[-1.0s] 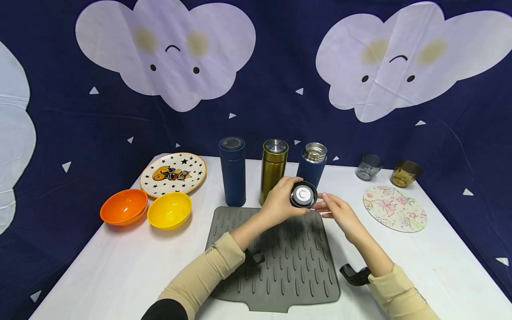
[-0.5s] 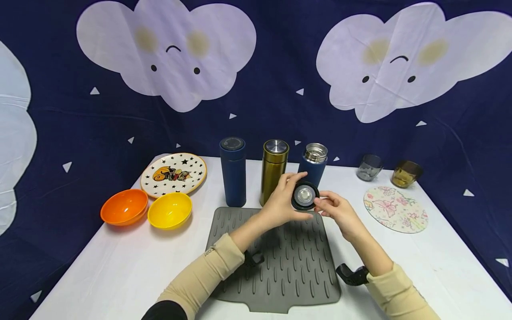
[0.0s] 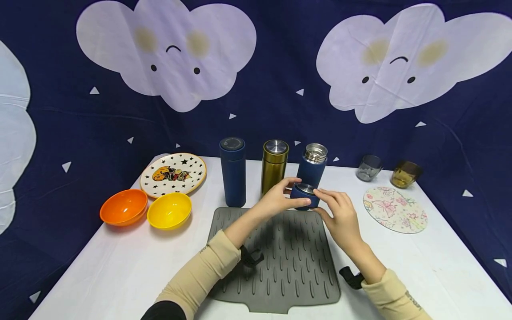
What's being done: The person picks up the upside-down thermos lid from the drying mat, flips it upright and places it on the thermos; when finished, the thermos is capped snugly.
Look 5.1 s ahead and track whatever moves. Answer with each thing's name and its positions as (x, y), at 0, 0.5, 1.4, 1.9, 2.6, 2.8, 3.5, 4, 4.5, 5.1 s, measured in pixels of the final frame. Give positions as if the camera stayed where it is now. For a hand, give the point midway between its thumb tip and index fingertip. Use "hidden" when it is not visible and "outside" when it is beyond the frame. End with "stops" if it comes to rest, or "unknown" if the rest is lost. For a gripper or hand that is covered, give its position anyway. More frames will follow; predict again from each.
blue thermos lid with steel top: (304, 196) (308, 188) (317, 146) stops
left hand: (306, 190) (312, 183) (320, 141) (319, 142) (319, 145) stops
right hand: (314, 199) (321, 191) (315, 161) stops

